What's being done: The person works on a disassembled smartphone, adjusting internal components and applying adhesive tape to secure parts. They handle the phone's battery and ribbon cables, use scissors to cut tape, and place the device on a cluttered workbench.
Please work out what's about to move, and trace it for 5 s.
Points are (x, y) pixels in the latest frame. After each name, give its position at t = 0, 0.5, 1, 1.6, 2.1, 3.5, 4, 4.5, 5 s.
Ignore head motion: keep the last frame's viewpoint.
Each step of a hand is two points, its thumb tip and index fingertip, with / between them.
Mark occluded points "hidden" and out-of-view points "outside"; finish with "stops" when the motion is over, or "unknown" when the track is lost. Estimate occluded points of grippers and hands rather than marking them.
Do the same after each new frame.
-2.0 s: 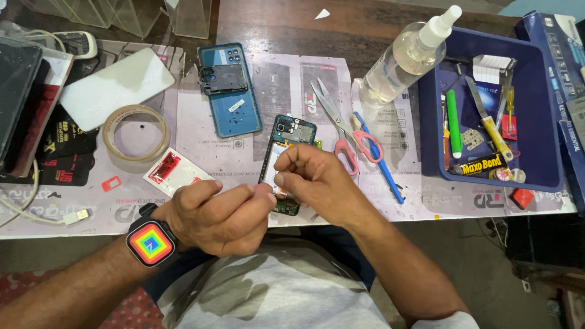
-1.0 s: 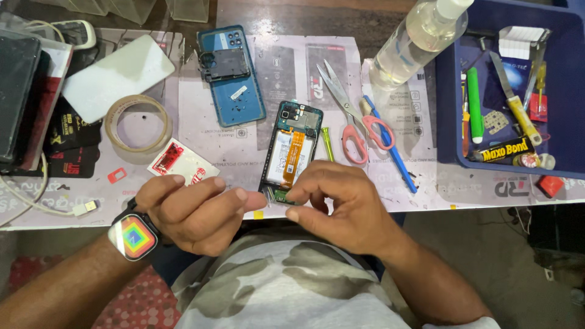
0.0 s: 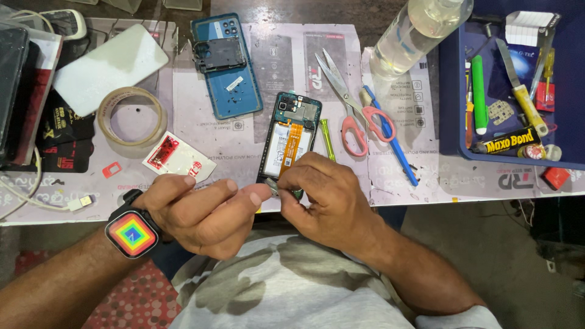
small strip of clear tape: (272, 186) (276, 187) (277, 179) (290, 172) (300, 167) (276, 154) (276, 153) (275, 150) (274, 149)
left hand: (244, 203)/(240, 211) (255, 199)/(245, 211) (260, 200)/(254, 216) (273, 199)/(260, 157) (270, 190)/(260, 156) (271, 178)/(272, 166) (271, 178)/(272, 166) (271, 178)/(273, 158) (273, 177)/(274, 153)
right hand: (284, 193)/(285, 184) (286, 181)/(290, 182) (290, 172)/(290, 176) (317, 171)/(316, 175) (304, 164)/(303, 165) (284, 152)/(282, 150) (284, 151)/(282, 149) (282, 149)/(283, 147) (281, 149)/(286, 147)

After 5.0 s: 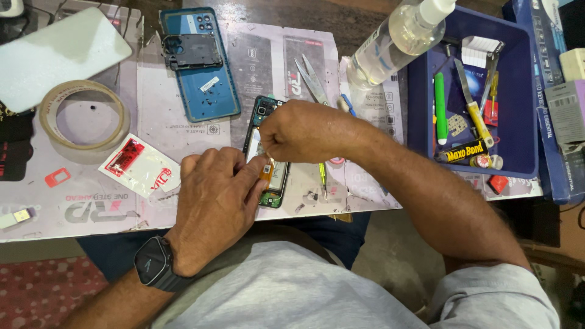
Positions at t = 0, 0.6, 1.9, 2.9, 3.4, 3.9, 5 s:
opened smartphone with exposed battery: (268, 152) (268, 152) (268, 152) (281, 147) (273, 154) (226, 126) (225, 110)
pink-handled scissors: (319, 97) (319, 97) (319, 97) (319, 97) (319, 97) (328, 110) (302, 177)
left hand: (264, 185)/(266, 160) (264, 186)/(264, 155) (258, 205)/(258, 156) (256, 206)/(242, 129) (274, 173)/(276, 142) (247, 149)/(238, 122) (242, 123)/(228, 96)
right hand: (270, 154)/(276, 152) (297, 150)/(293, 135) (296, 125)/(285, 98) (303, 120)/(291, 77) (298, 117)/(285, 61) (341, 141)/(345, 130) (304, 209)/(325, 171)

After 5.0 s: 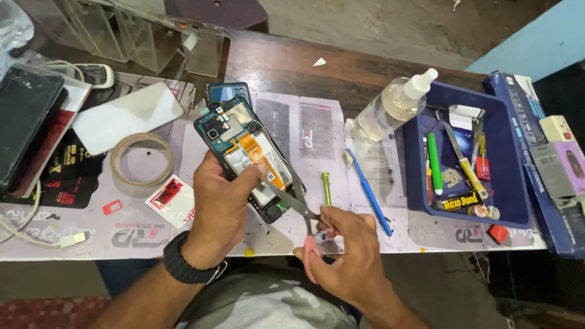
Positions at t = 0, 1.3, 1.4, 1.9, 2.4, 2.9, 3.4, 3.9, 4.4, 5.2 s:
opened smartphone with exposed battery: (250, 160) (267, 169) (267, 169) (268, 169) (264, 172) (266, 176) (267, 172) (270, 175) (273, 181) (274, 184)
pink-handled scissors: (308, 215) (311, 209) (311, 210) (312, 209) (353, 174) (346, 167) stops
left hand: (262, 168)/(253, 148) (280, 181)/(274, 161) (280, 182)/(274, 160) (279, 182)/(275, 162) (276, 183)/(271, 161) (270, 183)/(269, 159) (275, 187)/(273, 167) (276, 189)/(273, 168) (271, 197)/(274, 170) (275, 199)/(276, 175)
right hand: (309, 244)/(326, 209) (306, 231)/(324, 209) (306, 231)/(324, 209) (309, 231)/(326, 211) (343, 198)/(362, 190) (345, 185)/(353, 181) (281, 185)/(284, 182) (286, 183)/(285, 184) (291, 177)/(282, 182) (282, 194)/(285, 194)

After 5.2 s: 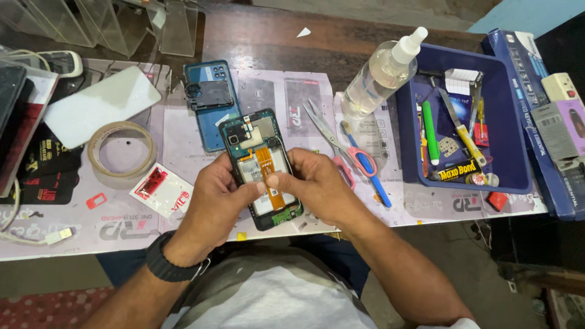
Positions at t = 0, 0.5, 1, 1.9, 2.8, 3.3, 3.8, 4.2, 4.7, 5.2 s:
opened smartphone with exposed battery: (261, 170) (261, 173) (265, 182) (263, 178) (256, 165) (258, 173) (261, 178) (264, 182) (264, 181) (269, 204)
left hand: (264, 185)/(263, 160) (266, 188)/(265, 166) (268, 196)/(268, 167) (264, 190)/(267, 163) (257, 177)/(257, 161) (257, 180)/(259, 160) (251, 177)/(260, 161) (254, 181)/(264, 163) (251, 179)/(261, 162) (246, 204)/(246, 172)
right hand: (270, 179)/(275, 179) (277, 177)/(273, 173) (265, 162)/(261, 152) (268, 173)/(263, 164) (271, 195)/(267, 176) (276, 191)/(268, 175) (282, 179)/(274, 180) (280, 189)/(275, 175) (285, 198)/(277, 178) (303, 218)/(290, 201)

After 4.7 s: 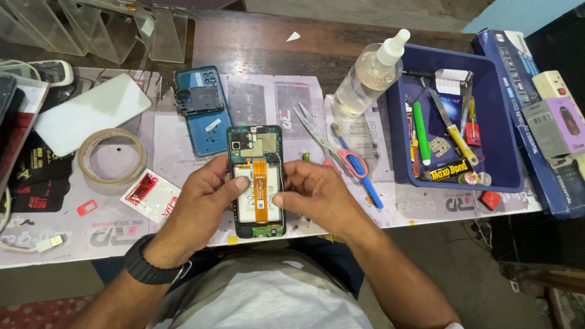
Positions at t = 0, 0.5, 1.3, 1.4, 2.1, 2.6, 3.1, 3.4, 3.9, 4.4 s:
opened smartphone with exposed battery: (257, 182) (261, 206) (255, 221) (254, 221) (254, 228) (258, 227) (255, 228) (253, 226) (255, 226) (250, 225)
left hand: (244, 180)/(254, 163) (239, 205)/(238, 174) (236, 217)/(235, 203) (237, 216)/(235, 203) (231, 219)/(234, 204) (230, 221)/(236, 207) (229, 224)/(234, 210) (235, 216)/(232, 210) (233, 216)/(234, 206) (239, 222)/(240, 211)
right hand: (277, 199)/(270, 179) (295, 219)/(281, 202) (284, 227)/(271, 212) (284, 227)/(270, 211) (280, 227)/(269, 214) (283, 230)/(273, 216) (285, 237)/(271, 219) (281, 233)/(269, 216) (276, 227)/(273, 208) (264, 231)/(268, 206)

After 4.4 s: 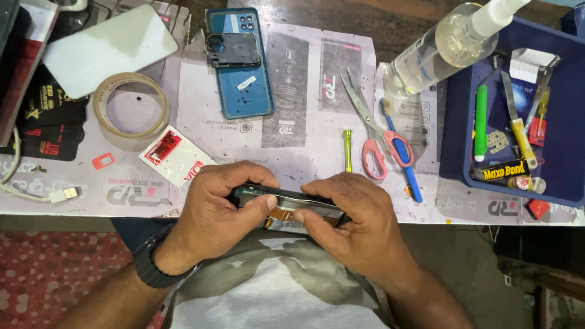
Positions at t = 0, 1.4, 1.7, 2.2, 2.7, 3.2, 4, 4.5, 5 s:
opened smartphone with exposed battery: (284, 207) (289, 216) (290, 217) (292, 213) (291, 215) (293, 217) (292, 213) (296, 214) (293, 234)
left hand: (272, 200)/(273, 189) (273, 197)/(280, 188) (274, 199)/(281, 191) (276, 208)/(282, 196) (279, 206)/(279, 197) (270, 215)/(275, 200) (277, 206)/(279, 197) (286, 212)/(288, 201) (276, 214)/(276, 216)
right hand: (301, 217)/(310, 190) (304, 200)/(310, 193) (304, 204)/(311, 194) (299, 210)/(307, 199) (305, 221)/(310, 199) (313, 230)/(317, 208) (301, 217)/(308, 199) (303, 209)/(305, 202) (321, 232)/(314, 206)

